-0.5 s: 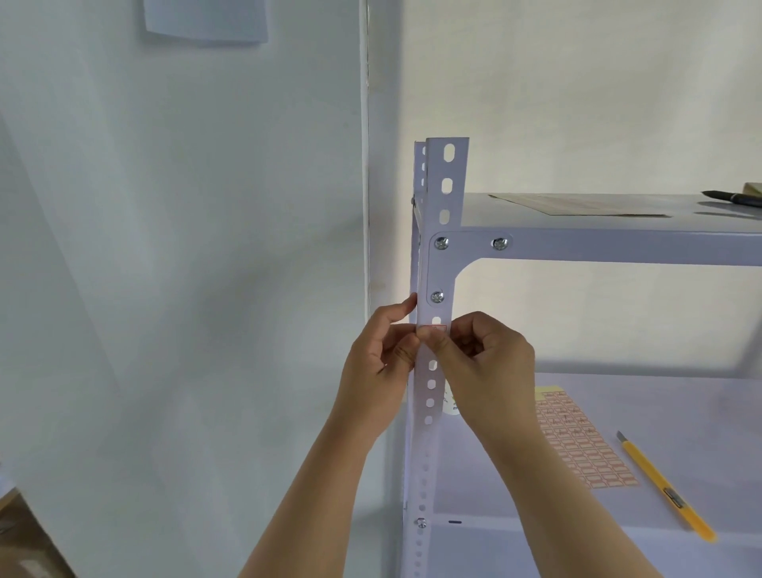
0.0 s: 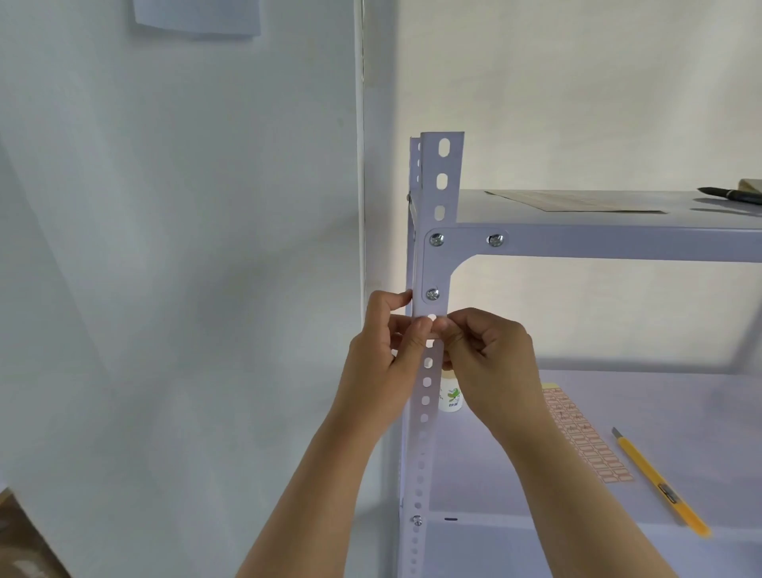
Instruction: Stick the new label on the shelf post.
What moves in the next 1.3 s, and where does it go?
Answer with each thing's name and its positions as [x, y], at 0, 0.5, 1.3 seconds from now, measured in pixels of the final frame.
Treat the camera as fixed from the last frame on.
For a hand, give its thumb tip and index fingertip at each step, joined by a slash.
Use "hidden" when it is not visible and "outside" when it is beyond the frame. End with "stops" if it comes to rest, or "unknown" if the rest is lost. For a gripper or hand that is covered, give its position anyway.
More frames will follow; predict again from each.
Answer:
left hand: [427, 314]/[418, 299] [419, 334]/[417, 300] [423, 411]/[414, 319]
right hand: [443, 315]/[436, 338] [444, 341]/[432, 341] [440, 399]/[464, 345]

